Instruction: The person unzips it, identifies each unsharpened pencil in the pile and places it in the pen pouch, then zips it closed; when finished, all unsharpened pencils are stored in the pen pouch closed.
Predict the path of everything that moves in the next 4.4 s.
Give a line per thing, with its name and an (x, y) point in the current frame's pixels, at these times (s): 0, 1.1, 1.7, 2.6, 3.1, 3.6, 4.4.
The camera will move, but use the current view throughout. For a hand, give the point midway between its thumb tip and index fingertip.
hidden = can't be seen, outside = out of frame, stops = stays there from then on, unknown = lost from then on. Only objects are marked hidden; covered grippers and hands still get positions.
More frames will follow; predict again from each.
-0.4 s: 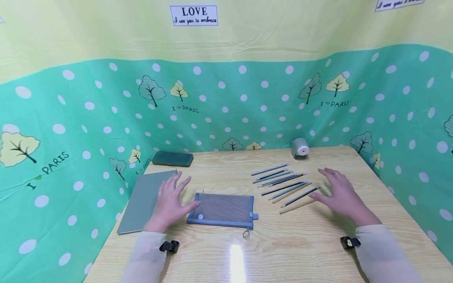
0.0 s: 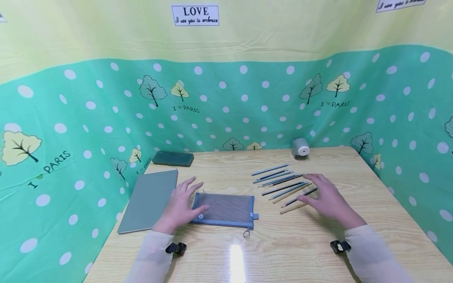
blue mesh pen pouch: (223, 210) (223, 210) (225, 210) (223, 203) (222, 200) stops
left hand: (202, 196) (224, 223) (223, 225) (220, 210) (218, 205) stops
right hand: (300, 187) (274, 201) (268, 202) (255, 203) (248, 203) stops

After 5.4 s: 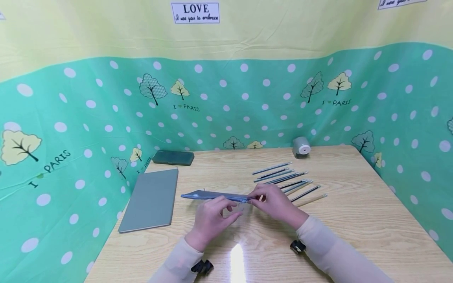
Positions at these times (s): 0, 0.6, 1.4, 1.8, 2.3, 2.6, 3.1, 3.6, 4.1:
left hand: (236, 212) (231, 211) (221, 208) (211, 204) (197, 204) (188, 204) (179, 204) stops
right hand: (245, 202) (246, 204) (251, 202) (254, 200) (257, 198) stops

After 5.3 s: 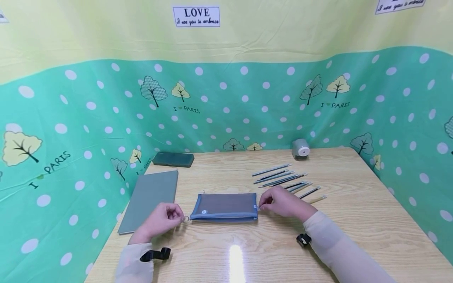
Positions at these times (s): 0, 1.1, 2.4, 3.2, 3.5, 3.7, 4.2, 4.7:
left hand: (180, 223) (181, 228) (194, 218) (205, 221) (204, 224) (203, 224) (203, 220) (201, 215)
right hand: (258, 210) (258, 210) (261, 204) (272, 188) (277, 184) (278, 184) (282, 179) (284, 174)

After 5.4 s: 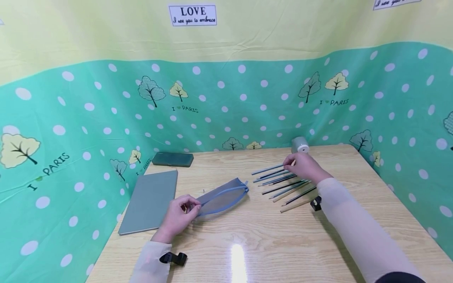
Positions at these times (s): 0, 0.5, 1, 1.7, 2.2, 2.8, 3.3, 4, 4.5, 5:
light blue unsharpened pencil: (270, 169) (270, 169) (270, 169) (269, 168) (268, 165) (266, 163) (268, 163) (264, 162) (261, 164) (252, 173)
right hand: (283, 168) (278, 166) (275, 166) (274, 168) (273, 166) (273, 163) (276, 165) (272, 165) (269, 166) (261, 172)

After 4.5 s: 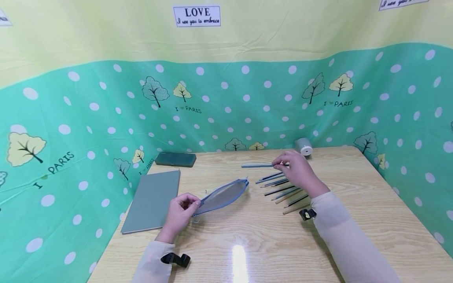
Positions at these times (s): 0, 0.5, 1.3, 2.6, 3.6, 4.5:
light blue unsharpened pencil: (263, 165) (255, 175) (242, 187) (236, 199) (230, 203) (225, 199)
left hand: (196, 204) (198, 204) (201, 205) (208, 206) stops
right hand: (272, 167) (264, 173) (252, 183) (240, 196) (238, 198) (237, 199)

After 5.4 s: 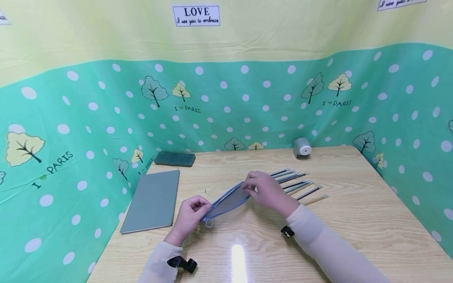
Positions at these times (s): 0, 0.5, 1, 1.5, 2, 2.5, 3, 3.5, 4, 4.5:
left hand: (208, 208) (205, 206) (201, 205) stops
right hand: (241, 192) (249, 181) (260, 172) (268, 166) (276, 164) (282, 166) (282, 171) (281, 174) stops

